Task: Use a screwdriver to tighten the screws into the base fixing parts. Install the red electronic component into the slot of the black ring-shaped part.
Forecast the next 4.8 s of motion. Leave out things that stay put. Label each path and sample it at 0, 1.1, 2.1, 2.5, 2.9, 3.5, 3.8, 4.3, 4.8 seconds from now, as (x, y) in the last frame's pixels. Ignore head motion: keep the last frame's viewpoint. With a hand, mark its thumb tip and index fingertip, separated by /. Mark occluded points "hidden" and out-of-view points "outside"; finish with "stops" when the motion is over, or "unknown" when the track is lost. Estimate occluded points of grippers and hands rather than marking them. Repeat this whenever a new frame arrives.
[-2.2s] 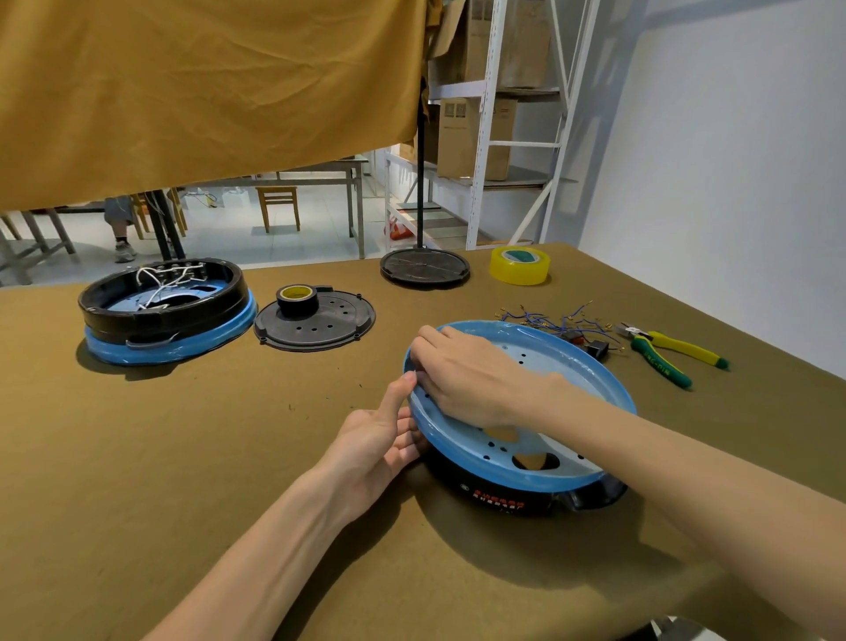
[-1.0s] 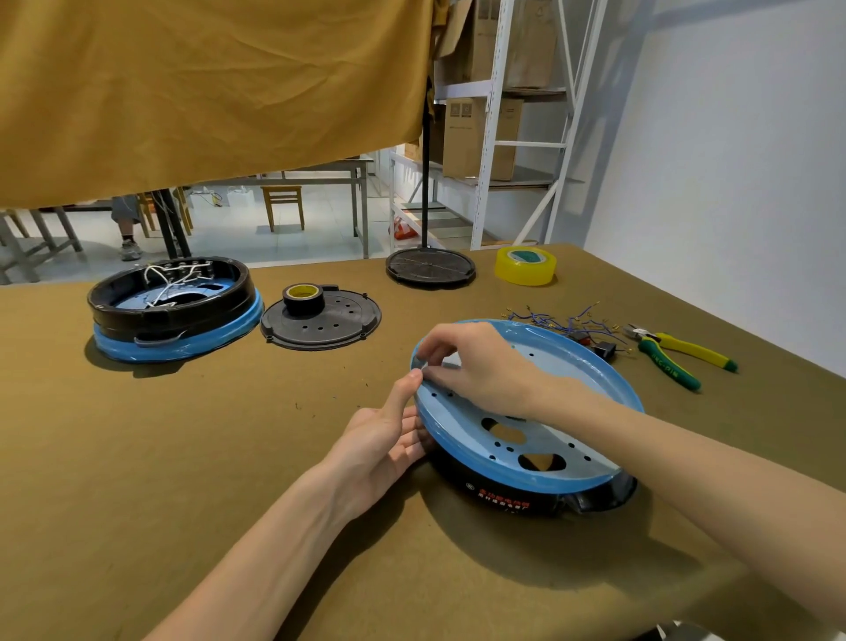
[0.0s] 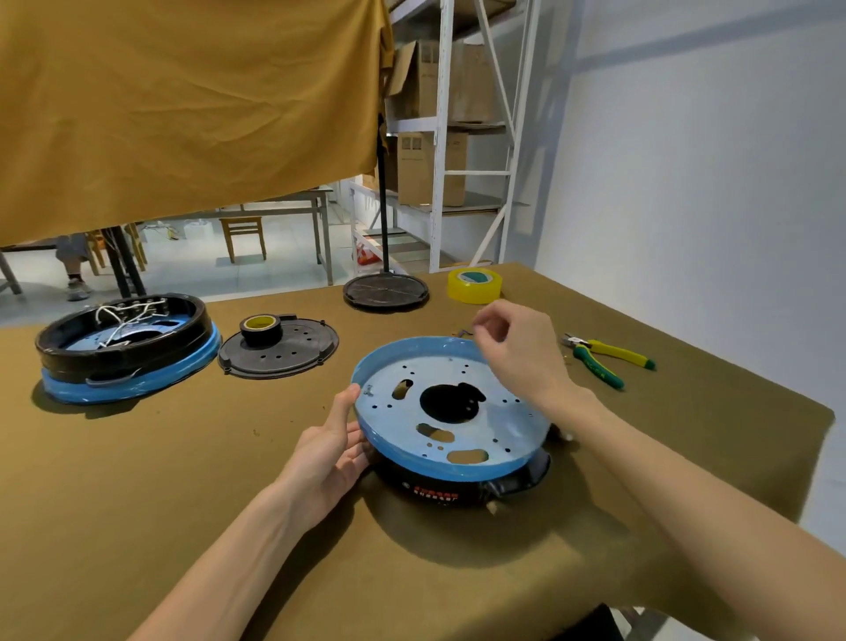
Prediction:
gray and white screwdriver: hidden (452, 295) (374, 296) (383, 299) (404, 309) (366, 295) (365, 303) (361, 310) (370, 308)
left hand: (361, 387)/(373, 418) (354, 385)/(354, 427) (354, 388)/(361, 428) stops
right hand: (478, 326)/(472, 327) (453, 256)/(468, 259) (366, 254)/(376, 245) (382, 258)/(388, 250) (411, 272)/(421, 268) (340, 264)/(358, 240) (346, 258)/(360, 263) (338, 276)/(346, 261) (341, 261)/(373, 271)

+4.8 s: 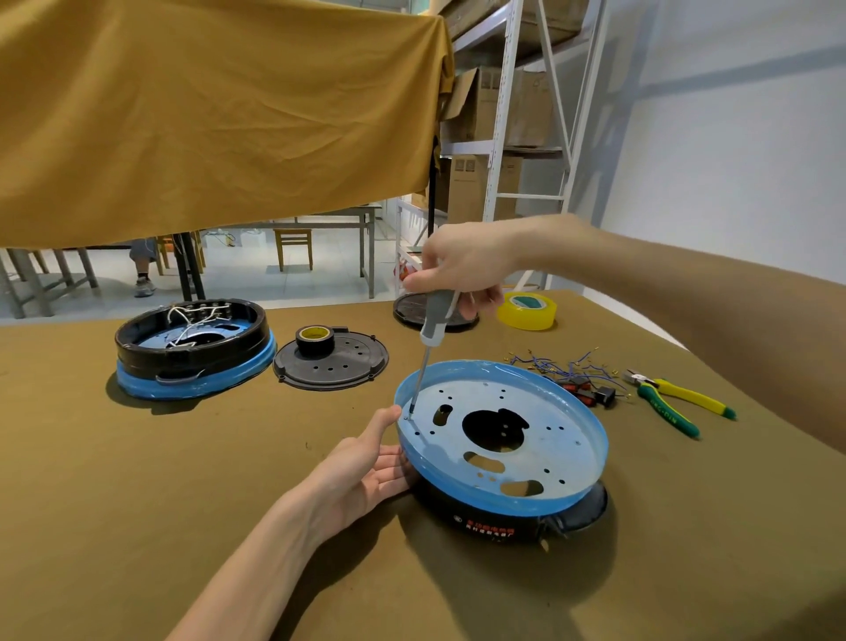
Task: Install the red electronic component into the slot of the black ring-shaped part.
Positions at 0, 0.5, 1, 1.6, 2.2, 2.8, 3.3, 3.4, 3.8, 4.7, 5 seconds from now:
right hand: (408, 281)/(438, 292) (415, 289)/(429, 287) (415, 301)/(413, 287) (420, 308)/(434, 301) (413, 306)/(419, 291) (419, 299)/(432, 293) (434, 309)/(426, 283) (420, 292)/(441, 295) (430, 308)/(422, 279) (412, 296)/(423, 283) (412, 295)/(427, 282)

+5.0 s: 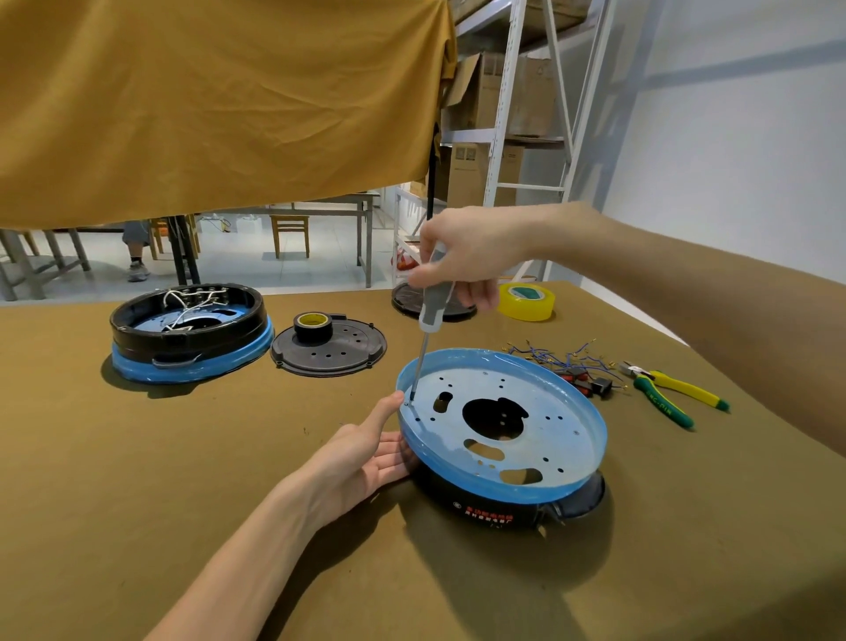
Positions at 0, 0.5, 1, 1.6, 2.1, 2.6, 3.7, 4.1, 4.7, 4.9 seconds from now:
round blue metal base with black ring housing: (501, 435) (501, 436) (500, 435) (500, 433) (498, 433) (499, 433) (479, 408) (474, 418) (437, 383) (450, 383)
gray and white screwdriver: (431, 319) (427, 317) (426, 313) (426, 310) (428, 313) (433, 312) (575, 341) (568, 369) (553, 429) (553, 429)
left hand: (411, 396)/(412, 440) (411, 397)/(413, 440) (408, 396)/(416, 437) (408, 393)/(413, 437) (409, 394)/(413, 435) (407, 394)/(412, 436) (403, 392)/(398, 397) (403, 406)/(394, 413) (368, 381)/(368, 383) (378, 377)/(382, 371)
right hand: (414, 281)/(429, 268) (418, 289)/(414, 265) (413, 289)/(412, 259) (415, 284)/(413, 262) (402, 278)/(422, 271) (414, 277)/(437, 275) (580, 347)/(593, 349) (564, 398)/(569, 396) (440, 342)/(433, 346) (362, 356)/(381, 355)

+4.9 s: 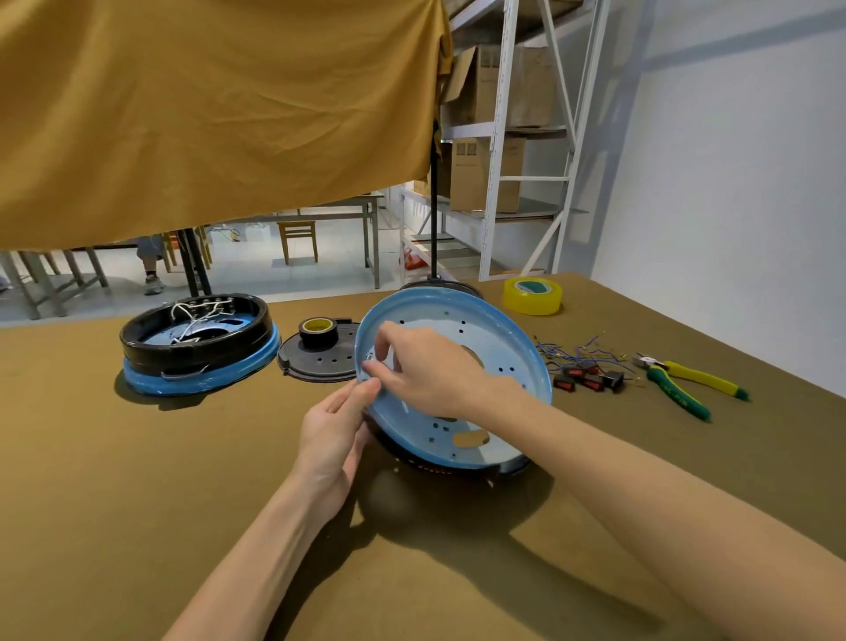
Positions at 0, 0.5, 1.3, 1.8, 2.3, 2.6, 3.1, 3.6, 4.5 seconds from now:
round blue metal base with black ring housing: (452, 383) (464, 381) (468, 381) (474, 379) (482, 375) (490, 373) (492, 360) (484, 359) (443, 358)
left hand: (379, 381)/(383, 374) (398, 385)/(376, 355) (422, 391)/(386, 349) (433, 395)/(398, 348) (472, 389)/(416, 332) (481, 397)/(421, 324) (512, 405)/(449, 311) (506, 401)/(442, 308) (433, 370)/(386, 316)
right hand: (362, 360)/(381, 358) (382, 337)/(394, 349) (398, 332)/(410, 356) (412, 338)/(418, 347) (443, 323)/(439, 329) (455, 317)/(436, 324) (489, 324)/(470, 339) (477, 325)/(459, 323) (423, 308)/(419, 317)

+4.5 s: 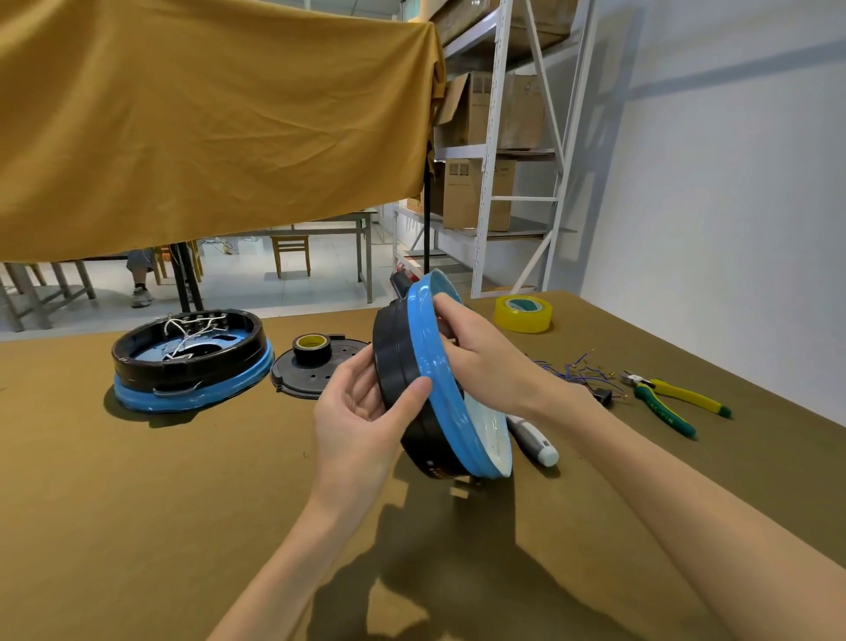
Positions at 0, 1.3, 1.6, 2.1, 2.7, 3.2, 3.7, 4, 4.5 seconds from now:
round blue metal base with black ring housing: (438, 378) (463, 439) (462, 441) (463, 441) (470, 420) (422, 384) (416, 418) (407, 410) (413, 407)
left hand: (428, 390)/(383, 336) (368, 420)/(383, 486) (391, 428)/(388, 482) (388, 426)/(388, 482) (392, 402)/(390, 435) (473, 443)/(431, 363) (505, 483)/(510, 427) (515, 475)/(466, 407) (506, 489)/(484, 499)
right hand: (418, 329)/(414, 337) (378, 436)/(375, 438) (376, 438)/(375, 437) (381, 437)/(378, 441) (401, 410)/(384, 410) (512, 365)/(467, 382) (486, 410)/(486, 420) (482, 401)/(466, 408) (498, 409)/(463, 407)

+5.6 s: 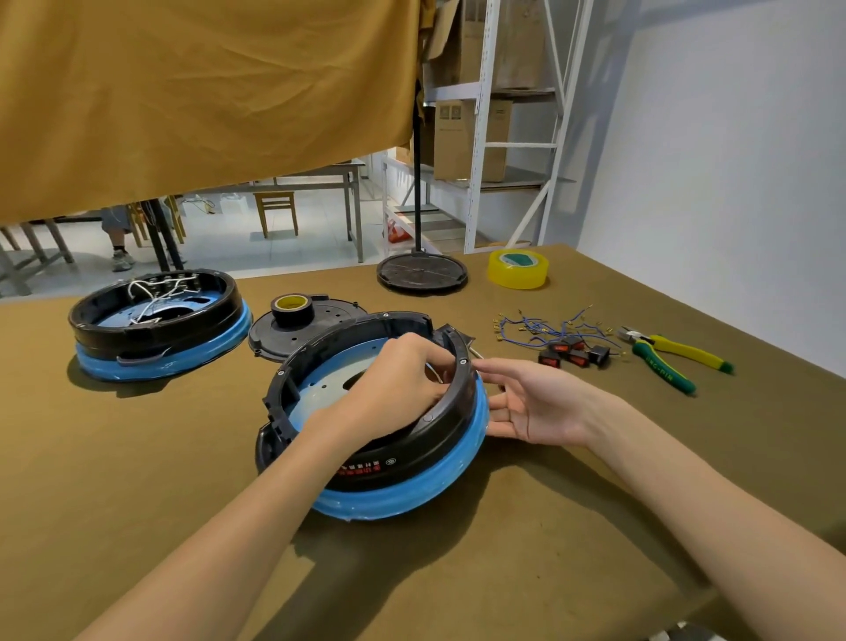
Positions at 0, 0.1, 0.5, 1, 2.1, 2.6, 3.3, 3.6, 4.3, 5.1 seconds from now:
round blue metal base with black ring housing: (375, 415) (375, 417) (377, 418) (383, 399) (390, 341) (419, 371) (423, 372) (423, 371) (419, 371) (459, 418)
left hand: (464, 389)/(476, 378) (465, 391)/(477, 382) (462, 389)/(476, 380) (493, 370)/(476, 317) (335, 273)/(344, 252) (330, 303)/(354, 290) (343, 297)/(364, 283) (338, 296)/(360, 285) (330, 301)/(355, 292) (360, 347)/(387, 369)
right hand: (472, 367)/(458, 376) (472, 375)/(463, 383) (466, 374)/(450, 392) (476, 358)/(452, 359) (395, 252)/(381, 262) (376, 272)/(379, 287) (393, 270)/(394, 277) (389, 275)/(390, 276) (375, 270)/(383, 279) (381, 309)/(400, 319)

